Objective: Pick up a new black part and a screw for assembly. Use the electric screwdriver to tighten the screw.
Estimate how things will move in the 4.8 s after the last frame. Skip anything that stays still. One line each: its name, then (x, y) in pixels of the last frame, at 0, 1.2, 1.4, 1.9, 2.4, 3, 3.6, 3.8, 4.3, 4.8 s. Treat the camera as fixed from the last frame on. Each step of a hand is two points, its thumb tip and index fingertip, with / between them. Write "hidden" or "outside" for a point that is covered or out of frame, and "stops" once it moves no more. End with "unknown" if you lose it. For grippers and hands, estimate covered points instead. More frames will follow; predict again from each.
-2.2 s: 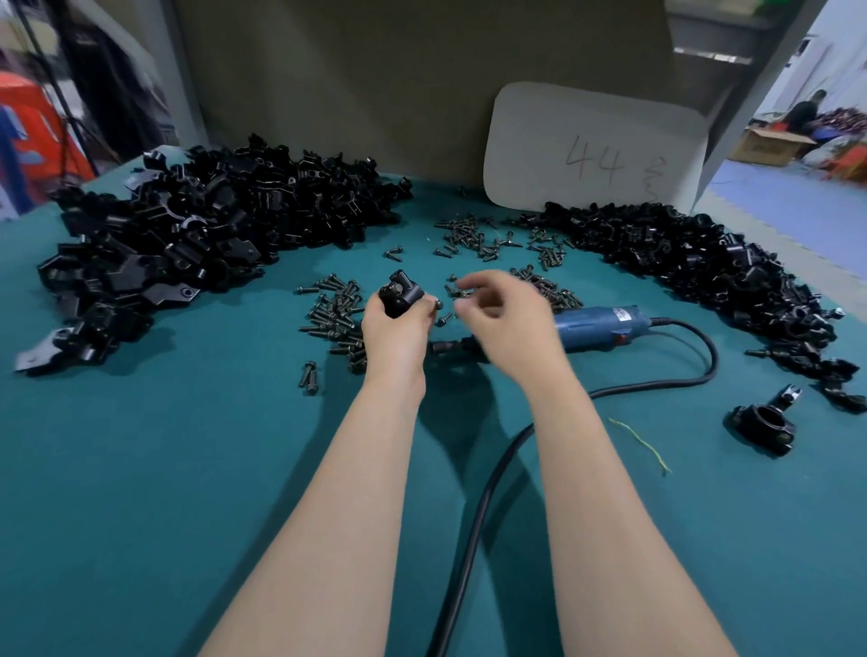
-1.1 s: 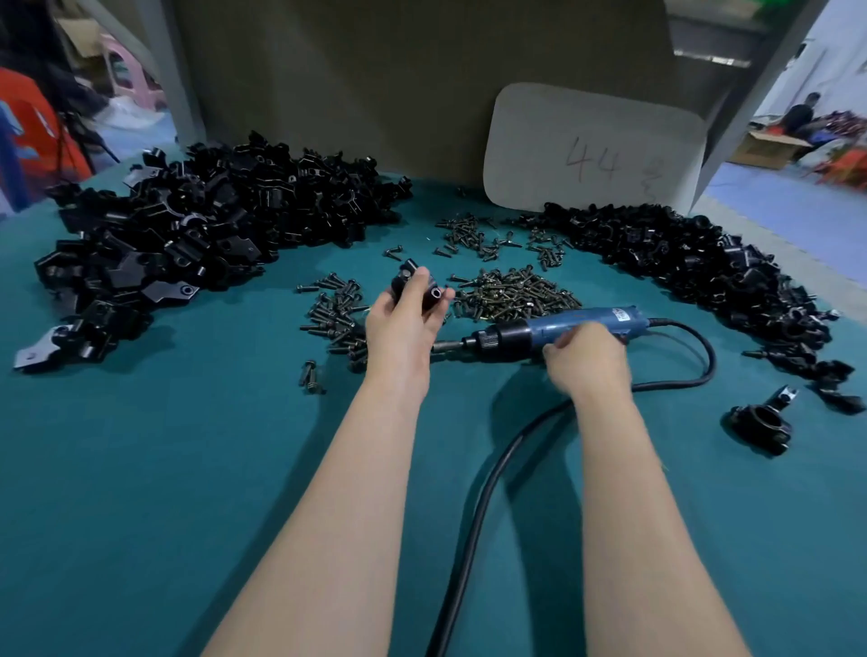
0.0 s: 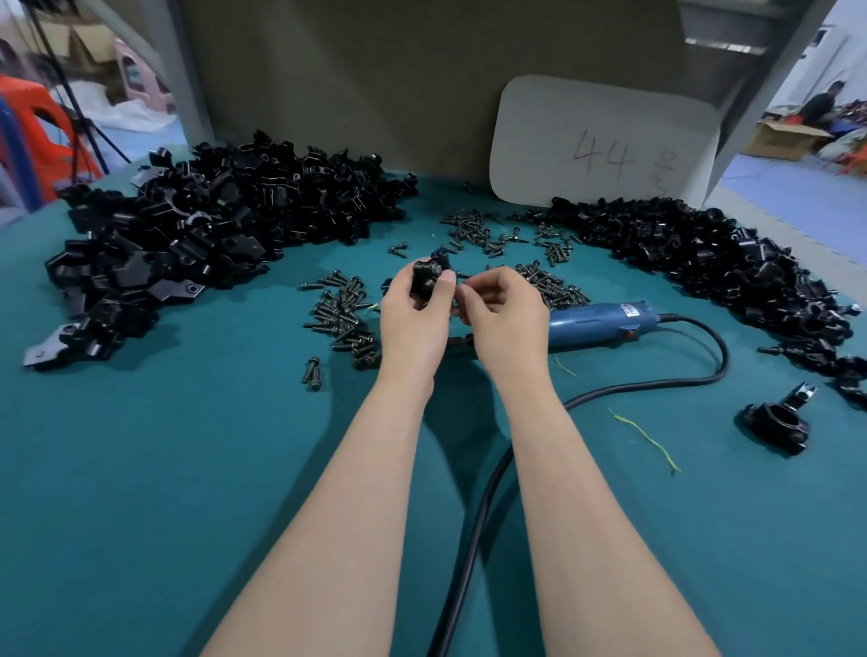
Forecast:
black metal clamp: (429, 276) (396, 286) (397, 287) (401, 287) (396, 287) (396, 288) (403, 292) (407, 295) (412, 296) (411, 304)
blue corded electric screwdriver: (566, 328) (562, 327) (555, 330) (601, 322) (595, 318) (590, 324) (603, 314) (595, 314) (594, 303) (603, 285)
left hand: (446, 273)/(445, 267) (415, 282)/(413, 285) (416, 282)/(415, 287) (421, 283)/(420, 286) (415, 283)/(410, 282) (416, 285)/(408, 283) (426, 286)/(425, 290) (425, 284)/(423, 297) (427, 286)/(422, 295) (427, 300)/(426, 316)
right hand: (463, 284)/(464, 288) (548, 310)/(643, 304) (533, 294)/(627, 295) (650, 273)/(619, 280) (665, 281)/(623, 287) (657, 283)/(612, 290) (668, 279)/(637, 284) (657, 277)/(625, 282) (639, 269)/(616, 276) (643, 252)/(628, 252)

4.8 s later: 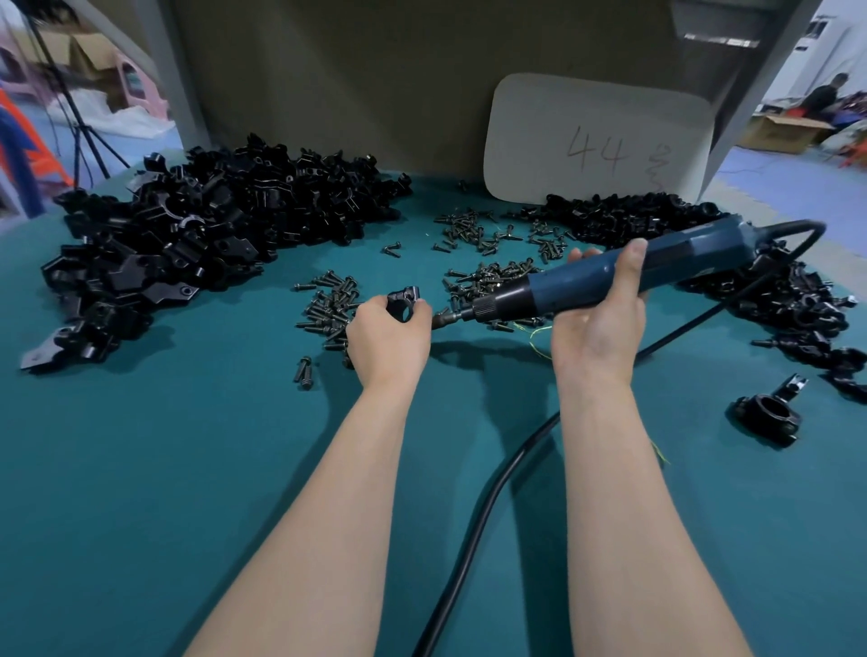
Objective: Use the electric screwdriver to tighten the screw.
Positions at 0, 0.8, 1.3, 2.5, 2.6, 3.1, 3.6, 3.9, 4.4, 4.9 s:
blue corded electric screwdriver: (591, 280) (592, 301) (590, 303) (592, 301) (590, 302) (588, 310) (587, 312) (586, 312) (592, 319) (567, 337)
left hand: (418, 298)/(418, 314) (428, 304)/(416, 323) (427, 304)/(417, 323) (426, 306)/(418, 323) (426, 306)/(418, 323) (427, 298)/(415, 307) (426, 298)/(415, 311) (425, 296)/(414, 311) (420, 293)/(415, 306) (415, 280)/(418, 282)
right hand: (629, 246)/(615, 247) (662, 262)/(634, 261) (640, 265)/(619, 267) (663, 261)/(638, 263) (648, 265)/(623, 266) (640, 273)/(625, 281) (640, 275)/(625, 282) (641, 277)/(625, 284) (664, 275)/(638, 288) (576, 299)/(671, 322)

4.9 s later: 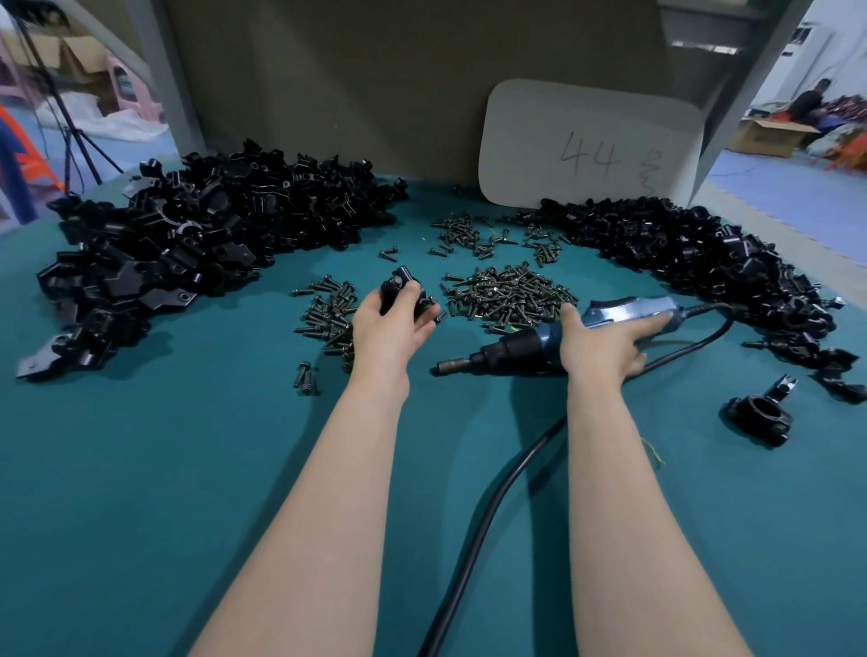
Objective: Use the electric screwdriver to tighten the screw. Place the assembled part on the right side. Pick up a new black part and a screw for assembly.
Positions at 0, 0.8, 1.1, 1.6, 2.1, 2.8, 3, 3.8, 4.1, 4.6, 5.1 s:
black metal clamp: (402, 290) (395, 288) (329, 279) (394, 292) (414, 296) (420, 288) (422, 282) (410, 287) (407, 292) (394, 293) (397, 296)
blue corded electric screwdriver: (564, 340) (554, 330) (554, 330) (554, 330) (554, 330) (554, 330) (554, 330) (545, 334) (575, 300) (570, 318) (568, 316)
small dark screw: hidden hidden hidden hidden (460, 291) (452, 303) (451, 284) hidden hidden (426, 307) (429, 312)
left hand: (414, 285)/(416, 286) (411, 281)/(401, 266) (343, 270)/(326, 265) (397, 281)/(406, 288) (423, 290)/(426, 289) (438, 283)/(424, 266) (440, 280)/(429, 265) (428, 280)/(420, 277) (424, 285)/(420, 283) (411, 286)/(406, 285) (412, 290)/(407, 289)
right hand: (572, 303)/(665, 325) (426, 289)/(422, 296) (410, 296)/(404, 290) (447, 318)/(447, 309) (473, 279)/(464, 270) (453, 296)/(448, 304) (462, 276)/(450, 315) (535, 309)/(603, 303) (580, 292)/(586, 299) (635, 279)/(594, 281) (618, 284)/(600, 295)

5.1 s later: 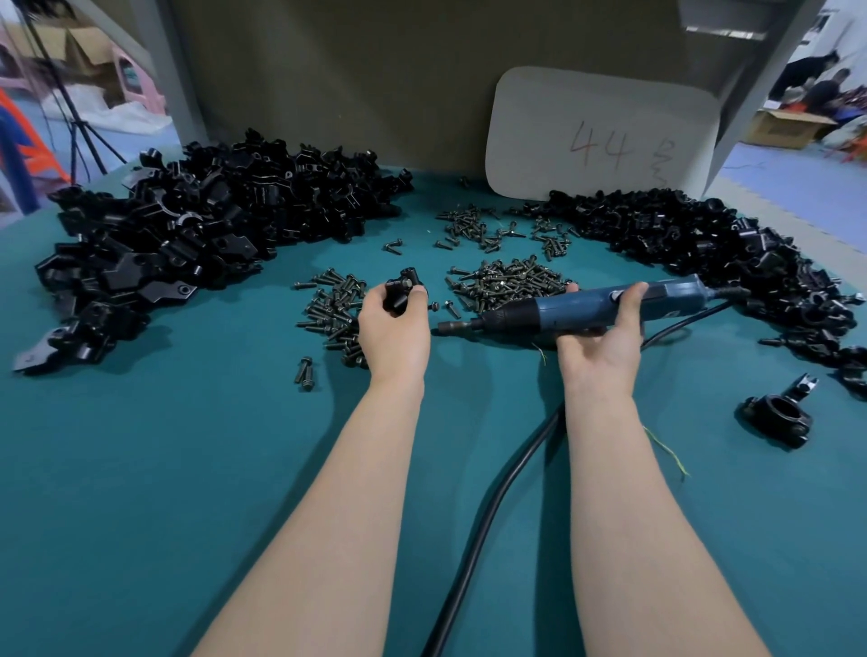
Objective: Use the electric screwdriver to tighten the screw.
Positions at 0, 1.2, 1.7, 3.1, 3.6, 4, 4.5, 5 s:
black metal clamp: (401, 290) (405, 298) (440, 421) (436, 277) (403, 275) (414, 287) stops
blue corded electric screwdriver: (577, 312) (592, 286) (627, 300) (594, 326) (582, 323) (582, 323) (597, 311) (589, 307)
small dark screw: (433, 306) hidden hidden (468, 276) (455, 288) (446, 297) (436, 306) hidden
left hand: (416, 283)/(411, 282) (415, 285)/(414, 300) (439, 332)/(424, 357) (435, 259)/(438, 268) (403, 258)/(394, 238) (407, 268)/(384, 229) (420, 287)/(376, 254) (419, 286)/(376, 251)
right hand: (630, 278)/(611, 289) (631, 253)/(611, 251) (664, 233)/(632, 234) (670, 298)/(624, 297) (651, 279)/(617, 286) (655, 278)/(626, 285) (667, 277)/(636, 283) (658, 269)/(623, 273)

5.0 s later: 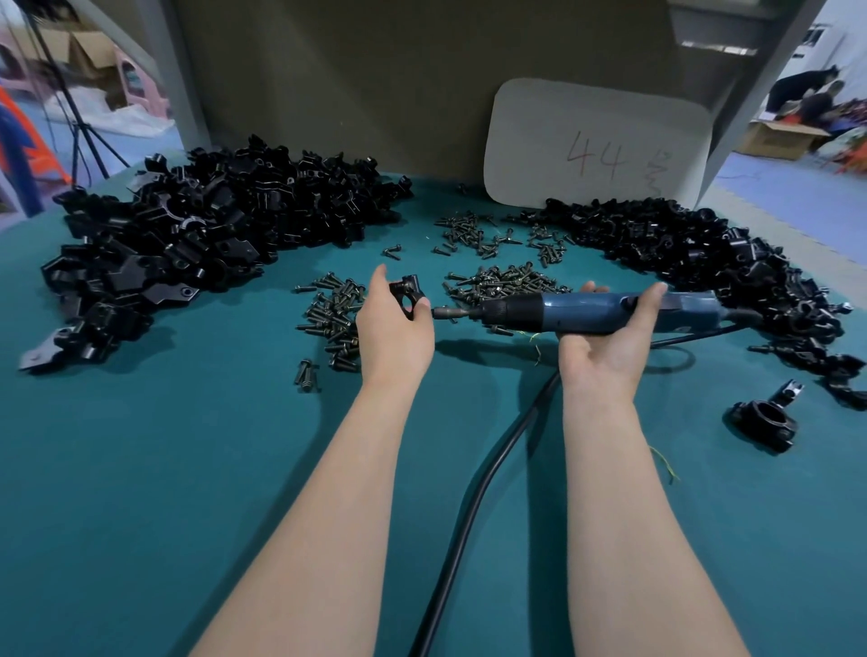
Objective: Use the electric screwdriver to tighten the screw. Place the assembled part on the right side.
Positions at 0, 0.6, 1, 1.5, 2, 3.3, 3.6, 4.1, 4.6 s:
black metal clamp: (408, 293) (406, 295) (412, 296) (417, 286) (422, 289) (416, 276) (430, 291) stops
blue corded electric screwdriver: (583, 313) (582, 319) (582, 320) (567, 330) (560, 344) (583, 357) stops
left hand: (417, 291)/(376, 257) (422, 295)/(398, 250) (418, 294)/(416, 275) (440, 278)/(401, 261) (437, 273)/(418, 267) (406, 261)/(373, 238) (415, 268)/(396, 268) (442, 276)/(416, 255) (409, 282)/(426, 287)
right hand: (648, 277)/(615, 281) (638, 284)/(616, 291) (642, 284)/(620, 290) (565, 289)/(644, 307) (550, 302)/(594, 279) (487, 328)/(489, 308) (494, 332)/(490, 325) (492, 299)/(485, 294) (481, 286)/(489, 275)

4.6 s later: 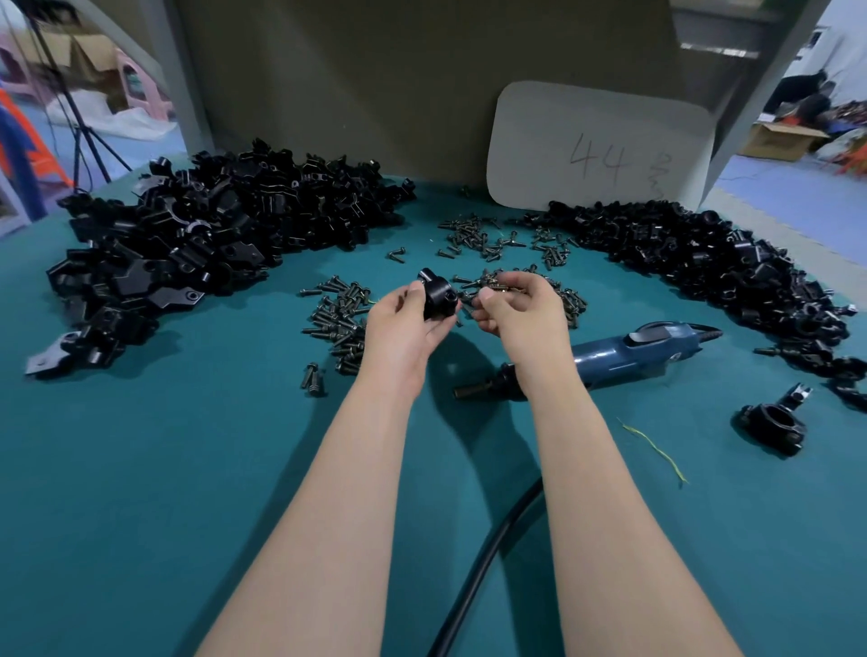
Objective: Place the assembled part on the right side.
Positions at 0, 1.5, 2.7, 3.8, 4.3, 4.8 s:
black metal clamp: (438, 294) (458, 279) (462, 279) (421, 291) (422, 293) (426, 298)
small dark screw: (470, 299) hidden hidden (447, 300) hidden hidden
left hand: (415, 285)/(432, 290) (434, 279)/(402, 248) (458, 281)/(426, 254) (436, 287)/(441, 291) (440, 289)/(438, 288) (431, 287)/(437, 298)
right hand: (488, 290)/(495, 278) (488, 281)/(485, 285) (469, 286)/(486, 279) (449, 296)/(453, 305) (449, 294)/(459, 322) (592, 312)/(672, 305)

